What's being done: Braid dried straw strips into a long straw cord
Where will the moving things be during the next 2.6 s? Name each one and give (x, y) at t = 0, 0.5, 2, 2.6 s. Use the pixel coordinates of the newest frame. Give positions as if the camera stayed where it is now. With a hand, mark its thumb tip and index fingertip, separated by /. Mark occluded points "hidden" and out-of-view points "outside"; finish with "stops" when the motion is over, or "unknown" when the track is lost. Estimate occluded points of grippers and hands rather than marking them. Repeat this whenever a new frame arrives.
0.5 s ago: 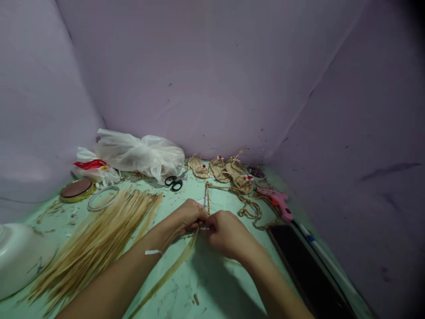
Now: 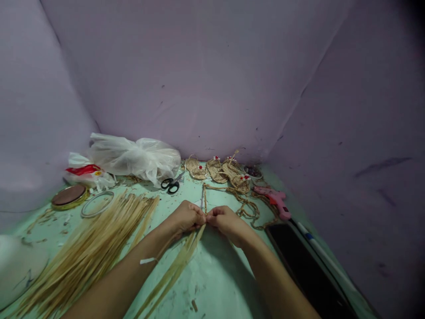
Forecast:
left hand: (205, 222)/(205, 223) (197, 227)/(198, 233) (214, 221)/(212, 226) (217, 221)/(210, 226)
right hand: (206, 223)/(206, 225) (208, 223)/(208, 225) (210, 218)/(211, 221) (214, 223)/(214, 222)

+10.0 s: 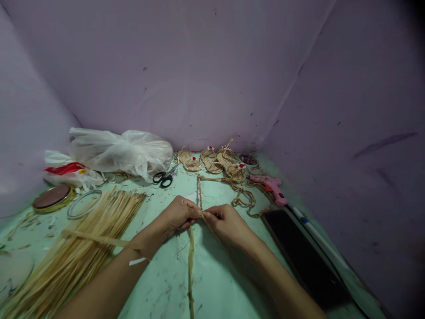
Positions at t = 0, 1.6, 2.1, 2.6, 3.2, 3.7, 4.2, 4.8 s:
left hand: (202, 214)/(198, 219) (197, 220)/(200, 225) (202, 213)/(200, 222) (206, 214)/(207, 221) (202, 228)/(202, 231) (204, 208)/(204, 210) (201, 216)/(203, 225) (202, 219)/(203, 228)

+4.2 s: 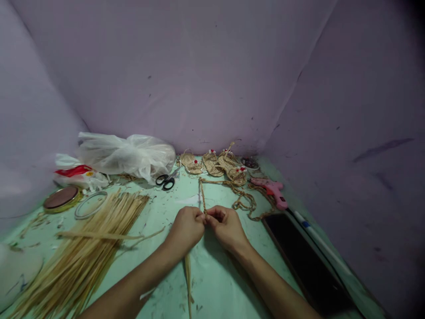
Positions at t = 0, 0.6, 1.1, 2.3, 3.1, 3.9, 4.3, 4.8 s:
right hand: (205, 218)/(204, 220) (213, 227)/(211, 233) (216, 226)/(213, 229) (204, 223)/(205, 223) (212, 226)/(211, 231) (211, 220)/(208, 218) (203, 223)/(206, 228) (202, 224)/(204, 225)

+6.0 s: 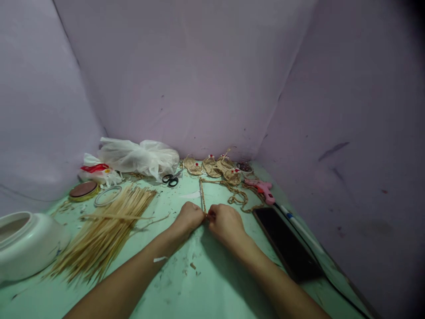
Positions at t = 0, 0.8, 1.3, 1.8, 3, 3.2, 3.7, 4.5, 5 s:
left hand: (203, 219)/(202, 220) (204, 218)/(204, 218) (199, 219)/(197, 225) (203, 211)/(200, 220) (200, 222)/(197, 223) (202, 220)/(197, 222) (197, 225)/(195, 229) (204, 219)/(202, 224) (201, 223)/(196, 223)
right hand: (213, 218)/(211, 219) (211, 208)/(208, 209) (205, 216)/(205, 217) (205, 215)/(206, 218) (206, 234)/(205, 237) (209, 211)/(205, 210) (204, 221)/(203, 221) (203, 221)/(203, 218) (209, 223)/(207, 223)

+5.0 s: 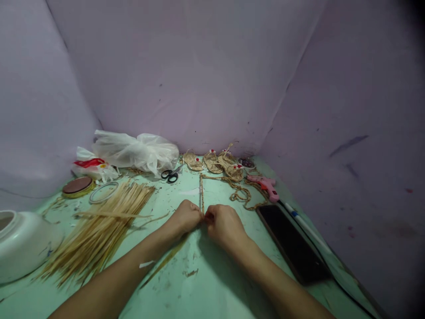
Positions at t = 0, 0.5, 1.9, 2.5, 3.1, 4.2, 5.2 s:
left hand: (201, 221)/(196, 221) (202, 220)/(202, 223) (206, 239)/(206, 235) (200, 225)/(200, 226) (202, 223)/(199, 226) (210, 247)/(209, 243) (202, 228)/(201, 232)
right hand: (210, 221)/(207, 221) (201, 233)/(202, 234) (203, 218)/(204, 220) (205, 222)/(204, 224) (205, 232)/(205, 234) (207, 223)/(206, 224) (209, 233)/(208, 237)

